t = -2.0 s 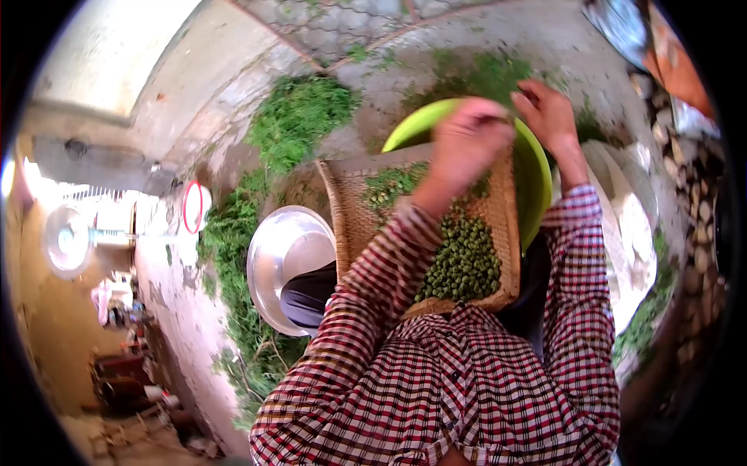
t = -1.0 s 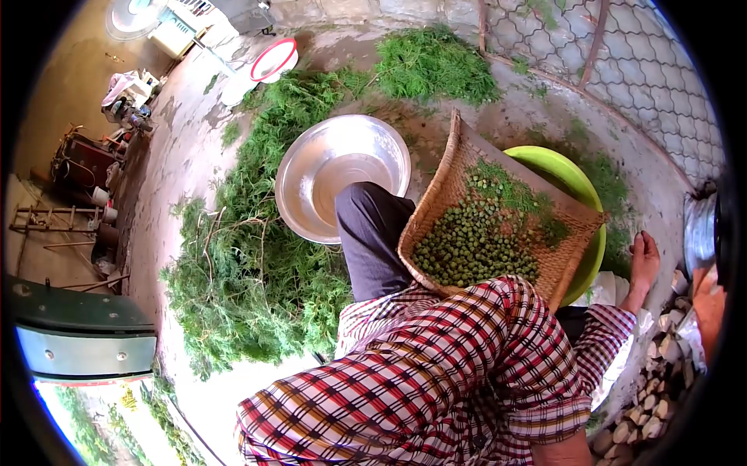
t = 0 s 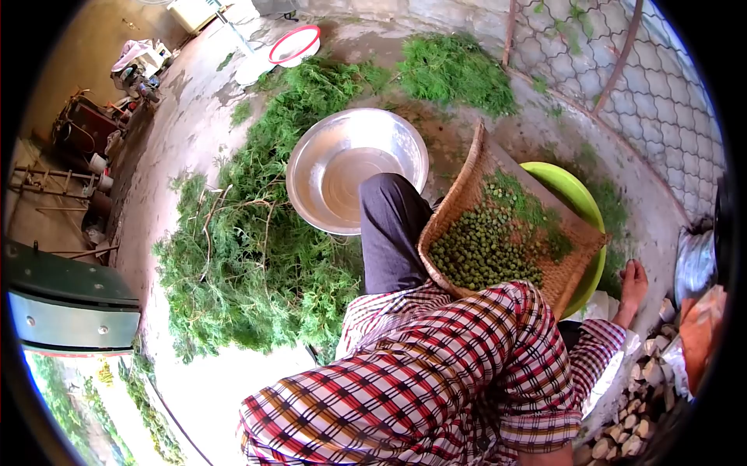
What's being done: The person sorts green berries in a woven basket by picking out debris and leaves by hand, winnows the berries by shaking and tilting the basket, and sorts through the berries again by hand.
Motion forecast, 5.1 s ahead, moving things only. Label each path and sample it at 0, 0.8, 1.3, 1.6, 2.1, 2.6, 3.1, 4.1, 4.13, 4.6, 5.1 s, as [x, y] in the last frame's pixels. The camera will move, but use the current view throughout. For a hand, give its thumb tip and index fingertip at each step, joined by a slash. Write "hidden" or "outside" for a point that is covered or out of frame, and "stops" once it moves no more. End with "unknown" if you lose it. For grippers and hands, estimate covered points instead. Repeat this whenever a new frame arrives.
left hand: outside [505, 129]/[516, 153] [485, 119]/[500, 134] [489, 112]/[503, 130] [488, 111]/[504, 129] [493, 114]/[509, 133] [497, 118]/[511, 137] unknown
right hand: [630, 263]/[631, 260] [602, 267]/[608, 264] [555, 263]/[561, 259] [555, 266]/[560, 265] [559, 260]/[566, 255] [562, 258]/[564, 259] [557, 256]/[561, 259] [551, 251]/[557, 252] [553, 251]/[558, 253] [570, 246]/[569, 244] [551, 260]/[555, 260]

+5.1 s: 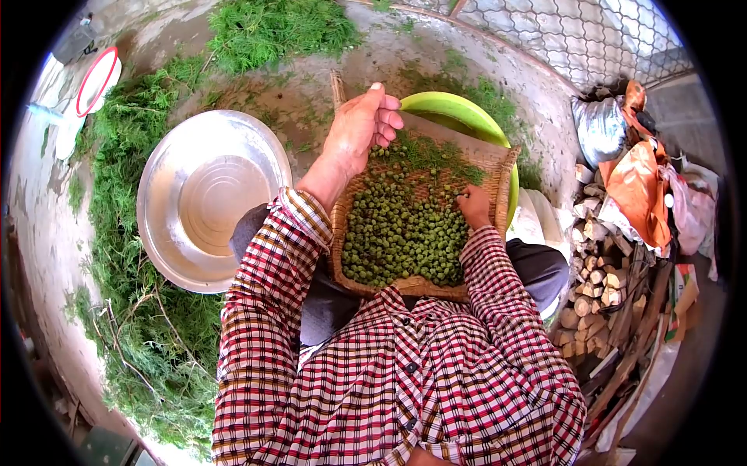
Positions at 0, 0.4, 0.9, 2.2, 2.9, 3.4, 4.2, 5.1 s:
right hand: [462, 192]/[466, 191] [458, 188]/[461, 188] [450, 196]/[454, 189] [423, 200]/[424, 199] [414, 185]/[419, 190] [422, 190]/[422, 192] [412, 196]/[415, 201] [438, 185]/[436, 182]

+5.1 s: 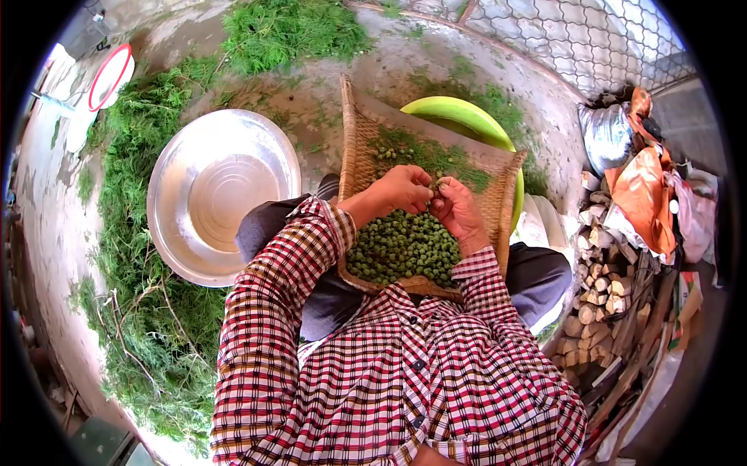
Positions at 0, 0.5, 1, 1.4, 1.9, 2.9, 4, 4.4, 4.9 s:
left hand: [431, 191]/[430, 187] [431, 188]/[429, 190] [435, 183]/[433, 188] [434, 177]/[434, 181] [435, 176]/[432, 181] [415, 157]/[422, 162] [395, 182]/[386, 175] [395, 180]/[387, 174] [401, 161]/[391, 155]
right hand: [443, 185]/[440, 183] [441, 184]/[438, 180] [439, 184]/[437, 186] [445, 179]/[442, 181] [439, 178]/[436, 181] [467, 176]/[464, 175] [402, 216]/[407, 207] [392, 215]/[401, 214] [431, 205]/[433, 207]

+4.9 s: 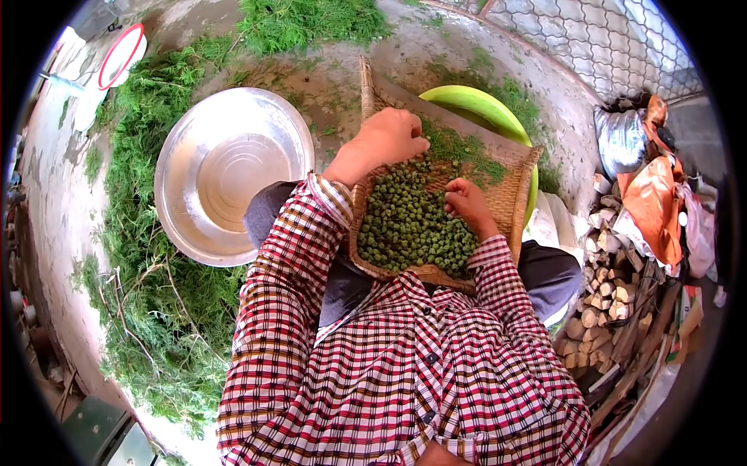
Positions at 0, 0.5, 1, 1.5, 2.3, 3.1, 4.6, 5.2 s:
left hand: [421, 146]/[411, 140] [421, 139]/[409, 132] [430, 153]/[421, 145] [432, 184]/[430, 183] [424, 98]/[424, 106] [433, 103]/[431, 109] [388, 50]/[396, 58] [398, 55]/[407, 65]
right hand: [446, 194]/[448, 196] [420, 188]/[425, 188] [446, 178]/[447, 177] [451, 193]/[450, 195] [473, 182]/[477, 176] [456, 166]/[460, 161] [467, 149]/[471, 149] [479, 168]/[480, 169]

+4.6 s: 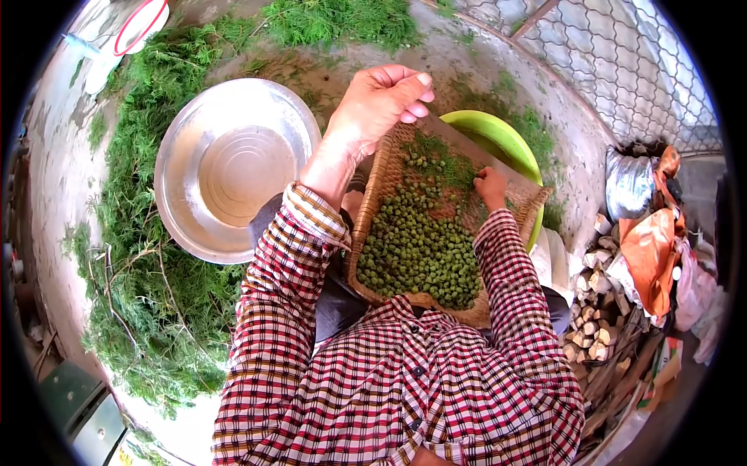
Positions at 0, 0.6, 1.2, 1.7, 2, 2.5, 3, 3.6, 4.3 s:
left hand: [424, 78]/[431, 87] [435, 86]/[441, 97] [434, 88]/[439, 97] [437, 91]/[440, 100] [437, 92]/[440, 101] [441, 95]/[441, 103] stops
right hand: [478, 178]/[482, 178] [487, 199]/[488, 200] [446, 225]/[442, 222] [439, 168]/[448, 160] [446, 168]/[449, 169] [430, 173]/[438, 168] [440, 158]/[439, 157] [439, 161]/[438, 158] [415, 168]/[423, 162]

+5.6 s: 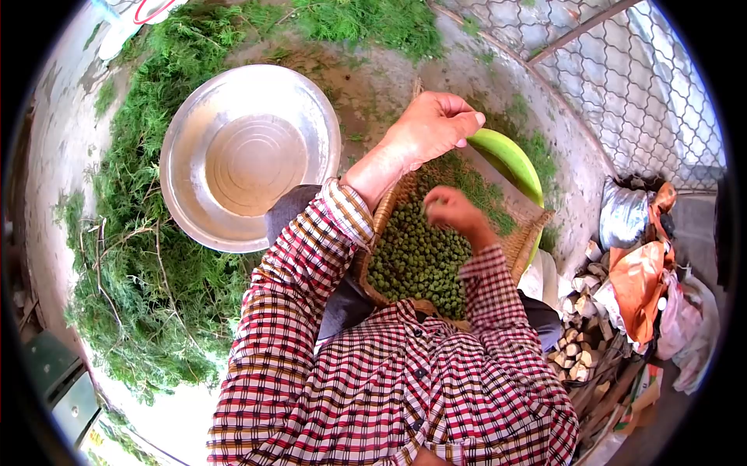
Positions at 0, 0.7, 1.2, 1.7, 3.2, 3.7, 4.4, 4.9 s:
right hand: [427, 216]/[424, 212] [419, 176]/[426, 157] [423, 166]/[424, 160] [446, 221]/[444, 217] [399, 228]/[405, 214] [423, 268]/[423, 253] [458, 215]/[463, 217] [449, 202]/[458, 210]

